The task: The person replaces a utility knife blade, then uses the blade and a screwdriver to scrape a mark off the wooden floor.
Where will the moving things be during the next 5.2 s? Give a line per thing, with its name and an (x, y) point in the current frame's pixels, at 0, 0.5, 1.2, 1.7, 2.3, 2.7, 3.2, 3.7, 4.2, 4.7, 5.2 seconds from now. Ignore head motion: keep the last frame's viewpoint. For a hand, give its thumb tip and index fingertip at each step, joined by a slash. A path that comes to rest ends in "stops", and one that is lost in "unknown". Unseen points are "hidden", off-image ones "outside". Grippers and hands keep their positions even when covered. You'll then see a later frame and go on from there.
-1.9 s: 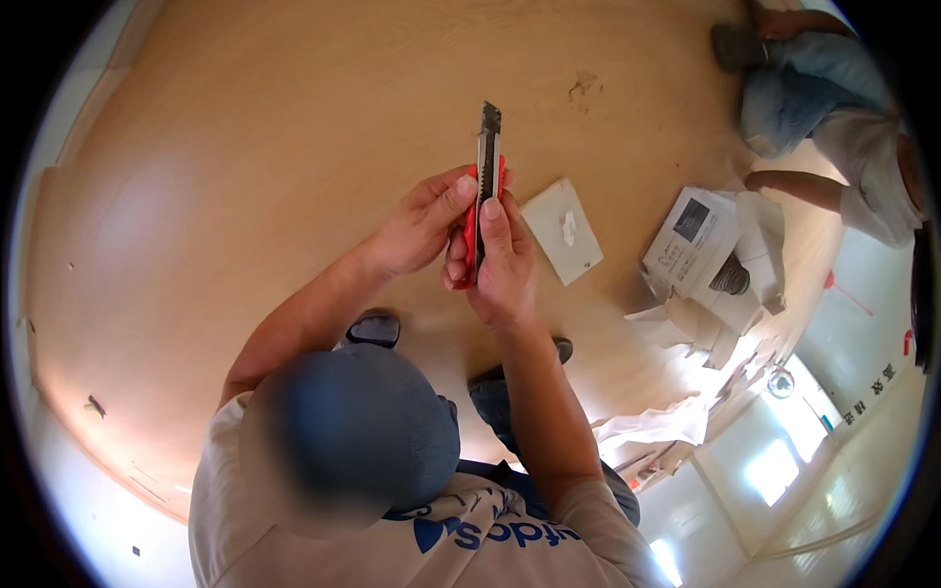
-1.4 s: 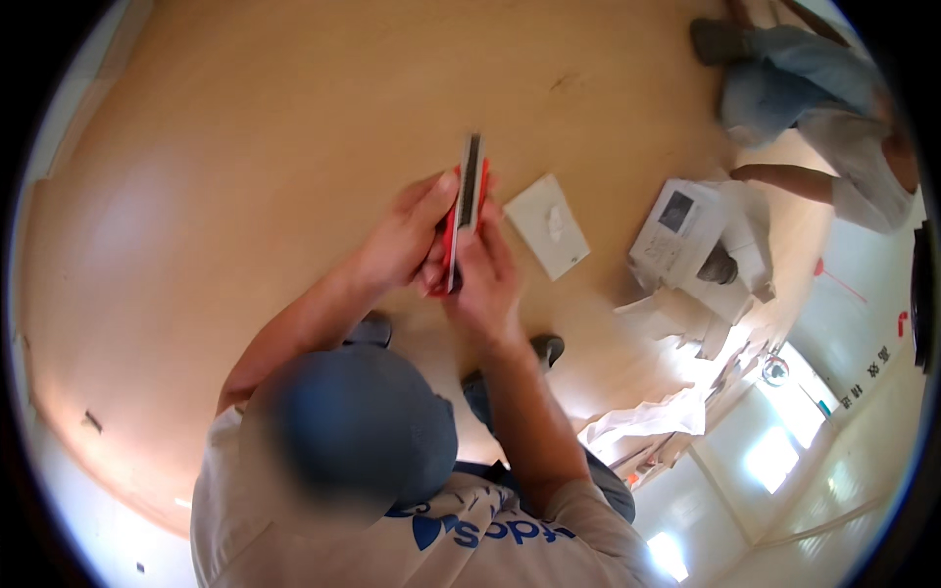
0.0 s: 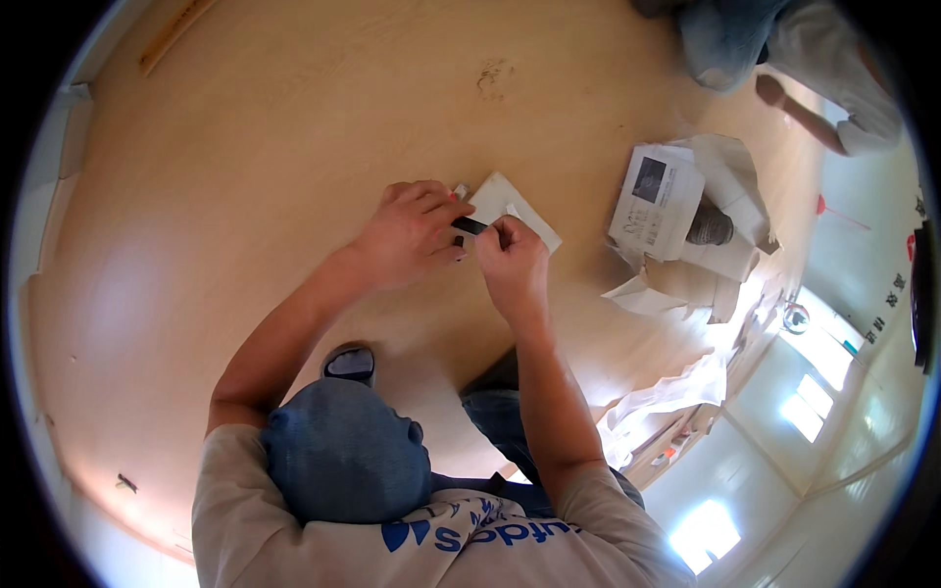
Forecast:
red utility knife handle: (456, 203) (431, 223) stops
black utility knife blade: (478, 229) (504, 165) (530, 88) (528, 82) (524, 81) stops
left hand: (450, 232)/(465, 199) (433, 160)/(433, 122) (397, 23)/outside stops
right hand: (484, 231)/(491, 246) (510, 160)/(507, 158) (528, 86)/(527, 77) (526, 81)/(526, 72) (525, 82)/(525, 74) (522, 82)/(524, 74) (522, 85)/(523, 78) stops

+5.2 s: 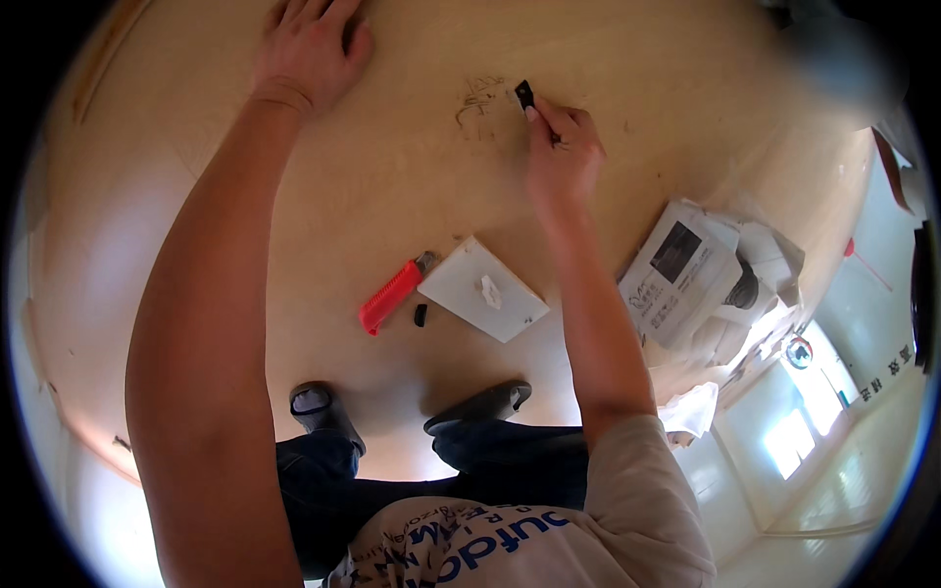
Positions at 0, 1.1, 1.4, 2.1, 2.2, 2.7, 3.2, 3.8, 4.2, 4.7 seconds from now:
black utility knife blade: (535, 110) (553, 140) (560, 144) (549, 136) (551, 140) (552, 136) (558, 141) (548, 125) (549, 145) (547, 144)
right hand: (533, 111)/(535, 100) (549, 141)/(554, 127) (556, 145)/(561, 130) (548, 137)/(552, 125) (550, 142)/(553, 131) (550, 138)/(555, 127) (555, 139)/(559, 129) (546, 126)/(552, 117) (547, 141)/(552, 129) (543, 143)/(547, 132)

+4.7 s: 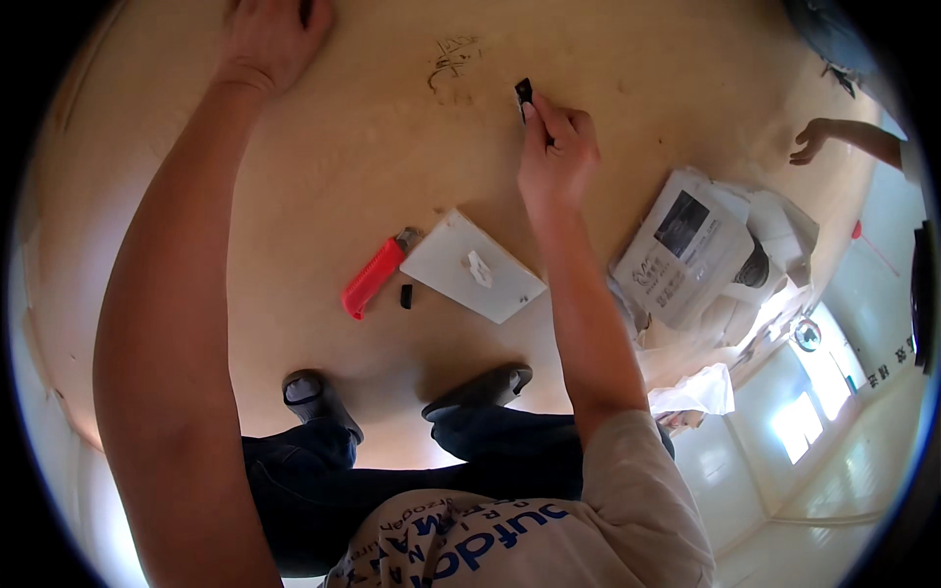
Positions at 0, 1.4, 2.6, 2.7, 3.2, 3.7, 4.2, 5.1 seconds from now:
black utility knife blade: (534, 110) (518, 96) (517, 90) (516, 94) (518, 80) (503, 69) (507, 70) (620, 48)
right hand: (529, 109)/(533, 97) (515, 94)/(520, 81) (514, 90)/(519, 76) (513, 92)/(518, 77) (517, 82)/(517, 65) (517, 73)/(501, 62) (521, 74)/(498, 63) (611, 44)/(612, 25)

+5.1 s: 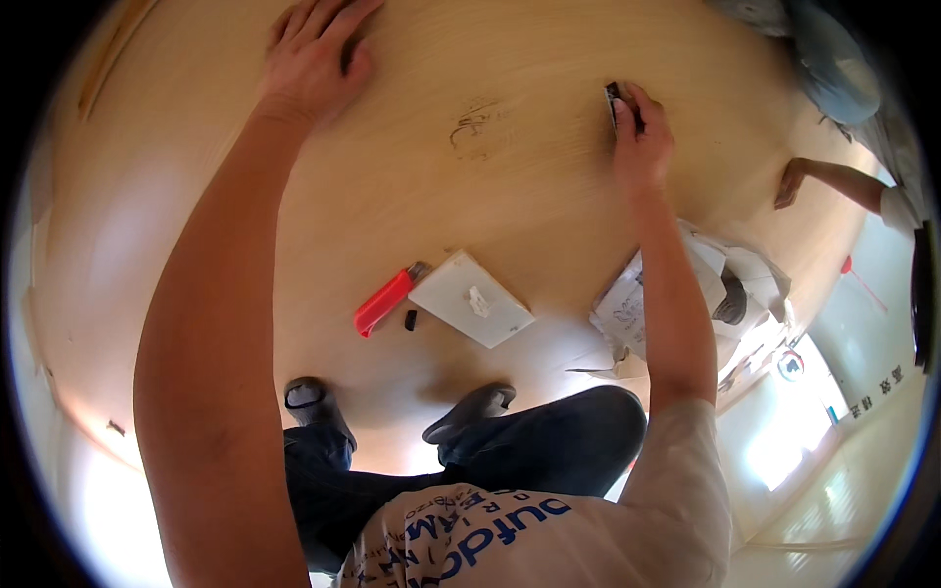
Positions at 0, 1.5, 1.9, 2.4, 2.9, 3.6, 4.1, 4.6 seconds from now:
black utility knife blade: (620, 109) (624, 105) (594, 130) (552, 149) (531, 161) (538, 155) stops
left hand: (350, 45)/(365, 4) (359, 78)/(379, 20) (412, 99)/(419, 45) (451, 219)/(473, 182) (283, 335)/(282, 309) (270, 376)/(265, 357) stops
right hand: (612, 104)/(616, 87) (624, 104)/(632, 89) (600, 122)/(615, 119) (552, 144)/(561, 137) (531, 160)/(538, 142) stops

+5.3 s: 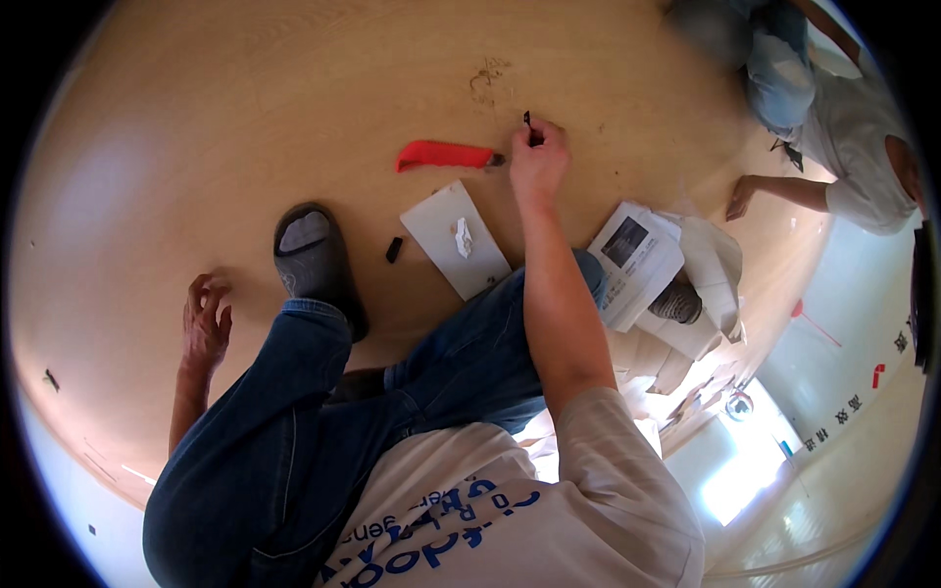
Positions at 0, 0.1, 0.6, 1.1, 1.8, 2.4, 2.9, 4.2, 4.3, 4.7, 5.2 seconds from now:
black utility knife blade: (531, 129) (526, 130) (545, 125) (548, 127) (541, 122) (537, 118) (523, 115) (532, 98) (526, 94) (525, 93) (518, 108)
left hand: (224, 309)/(225, 288) (224, 309)/(225, 287) (223, 310)/(224, 288) (222, 310)/(224, 289) (220, 309)/(223, 289) (221, 323)/(221, 302) (219, 320)/(220, 301) (215, 319)/(217, 303) stops
right hand: (522, 128)/(529, 124) (521, 126)/(528, 123) (535, 125)/(542, 119) (541, 124)/(547, 120) (537, 118)/(543, 111) (537, 116)/(542, 106) (527, 112)/(533, 104) (524, 92)/(526, 85) (522, 88)/(524, 81) (516, 87)/(515, 82) (522, 108)/(527, 96)

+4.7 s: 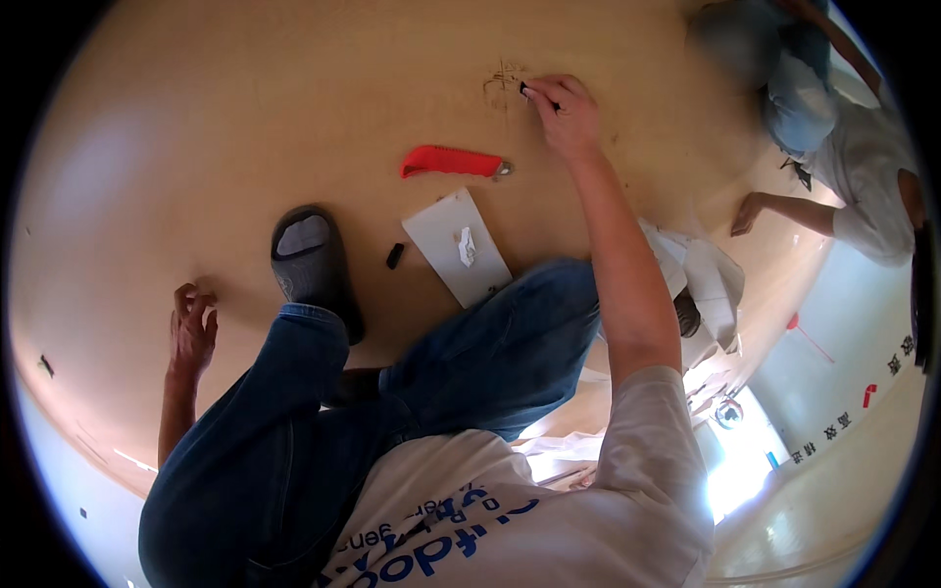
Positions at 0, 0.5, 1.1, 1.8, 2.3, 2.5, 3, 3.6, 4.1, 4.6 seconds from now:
black utility knife blade: (538, 97) (530, 113) (553, 115) (535, 120) (533, 111) (533, 110) (527, 120) (542, 132) (529, 125) (538, 121)
right hand: (530, 90)/(528, 84) (535, 112)/(540, 101) (547, 118)/(553, 112) (539, 113)/(550, 109) (535, 106)/(542, 103) (537, 105)/(546, 103) (533, 114)/(542, 112) (547, 125)/(554, 124) (533, 121)/(541, 114) (533, 120)/(537, 112)

